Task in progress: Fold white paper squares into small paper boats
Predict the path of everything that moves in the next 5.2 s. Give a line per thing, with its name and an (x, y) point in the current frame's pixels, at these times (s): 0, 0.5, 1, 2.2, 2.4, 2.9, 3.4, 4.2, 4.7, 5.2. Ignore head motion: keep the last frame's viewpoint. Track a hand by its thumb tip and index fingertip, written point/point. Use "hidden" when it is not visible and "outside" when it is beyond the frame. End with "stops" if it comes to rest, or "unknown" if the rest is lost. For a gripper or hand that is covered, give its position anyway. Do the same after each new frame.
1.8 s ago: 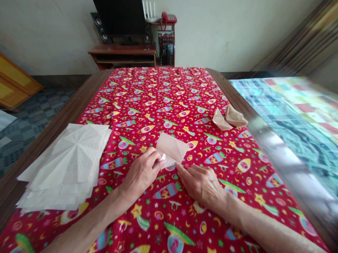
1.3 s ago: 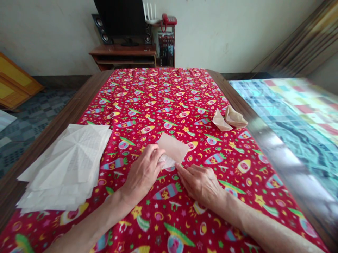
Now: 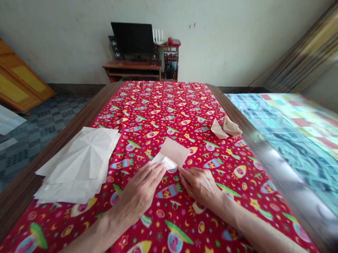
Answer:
white paper square being folded: (171, 155) (171, 154) (177, 168) (173, 166) (173, 165) (173, 165) (173, 165) (175, 166) (174, 166) (177, 169)
left hand: (152, 181)/(167, 169) (161, 174)/(172, 169) (160, 167)/(172, 165) (157, 187)/(174, 178) (158, 188)/(173, 180) (159, 188)/(172, 179) (158, 188)/(173, 181) (156, 189)/(174, 181) (165, 184)/(171, 184) (172, 170)/(177, 155)
right hand: (182, 175)/(179, 172) (192, 157)/(179, 152) (181, 192)/(178, 191) (179, 170)/(186, 177) (179, 171)/(186, 177) (179, 170)/(185, 176) (179, 170)/(183, 173) (191, 203)/(183, 181) (185, 179)/(186, 181) (189, 175)/(193, 170)

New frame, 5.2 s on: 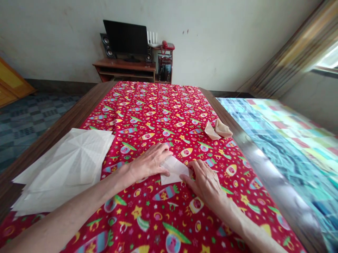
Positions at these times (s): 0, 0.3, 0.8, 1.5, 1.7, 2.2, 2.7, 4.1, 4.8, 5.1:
white paper square being folded: (173, 170) (173, 170) (173, 170) (172, 163) (171, 163) (171, 163) (171, 162) (172, 165) (172, 154) (170, 161)
left hand: (168, 172)/(173, 157) (168, 172)/(172, 156) (168, 172)/(170, 158) (163, 158)/(162, 158) (160, 158)/(161, 160) (153, 165)/(163, 161) (175, 182)/(180, 165) (164, 164)/(164, 158) (161, 154)/(163, 155) (158, 167)/(161, 167)
right hand: (185, 175)/(189, 171) (187, 175)/(188, 172) (185, 172)/(187, 176) (180, 160)/(181, 162) (184, 162)/(181, 164) (185, 169)/(180, 165) (183, 184)/(177, 164) (183, 164)/(182, 147) (183, 156)/(182, 158) (182, 167)/(181, 168)

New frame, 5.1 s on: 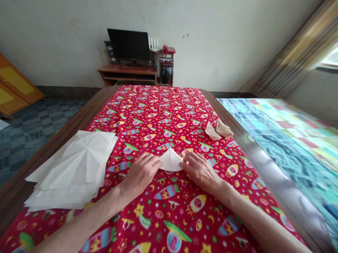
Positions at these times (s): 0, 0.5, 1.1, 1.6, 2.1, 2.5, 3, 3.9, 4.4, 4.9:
white paper square being folded: (171, 161) (171, 159) (170, 158) (171, 158) (170, 157) (170, 158) (169, 158) (165, 152) (162, 153) (168, 153)
left hand: (159, 166)/(163, 167) (158, 160)/(155, 164) (158, 158)/(156, 156) (171, 176)/(179, 163) (175, 179)/(179, 162) (161, 178)/(168, 163) (153, 168)/(159, 162) (161, 158)/(158, 140) (165, 155)/(168, 143) (160, 151)/(166, 139)
right hand: (182, 167)/(181, 168) (185, 161)/(188, 167) (183, 158)/(188, 164) (183, 158)/(189, 164) (179, 178)/(172, 164) (184, 180)/(178, 167) (180, 168)/(177, 165) (174, 158)/(174, 160) (171, 159)/(171, 161) (177, 153)/(173, 152)

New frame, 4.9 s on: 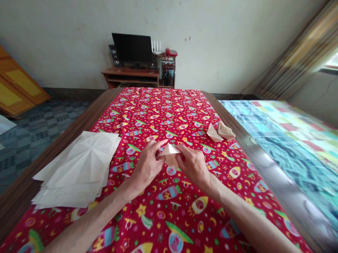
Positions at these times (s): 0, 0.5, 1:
white paper square being folded: (170, 155) (169, 164) (170, 165)
left hand: (162, 153)/(169, 141) (161, 162)/(171, 157) (162, 165)/(170, 157)
right hand: (179, 154)/(175, 154) (177, 163)/(177, 163) (179, 162)/(179, 164)

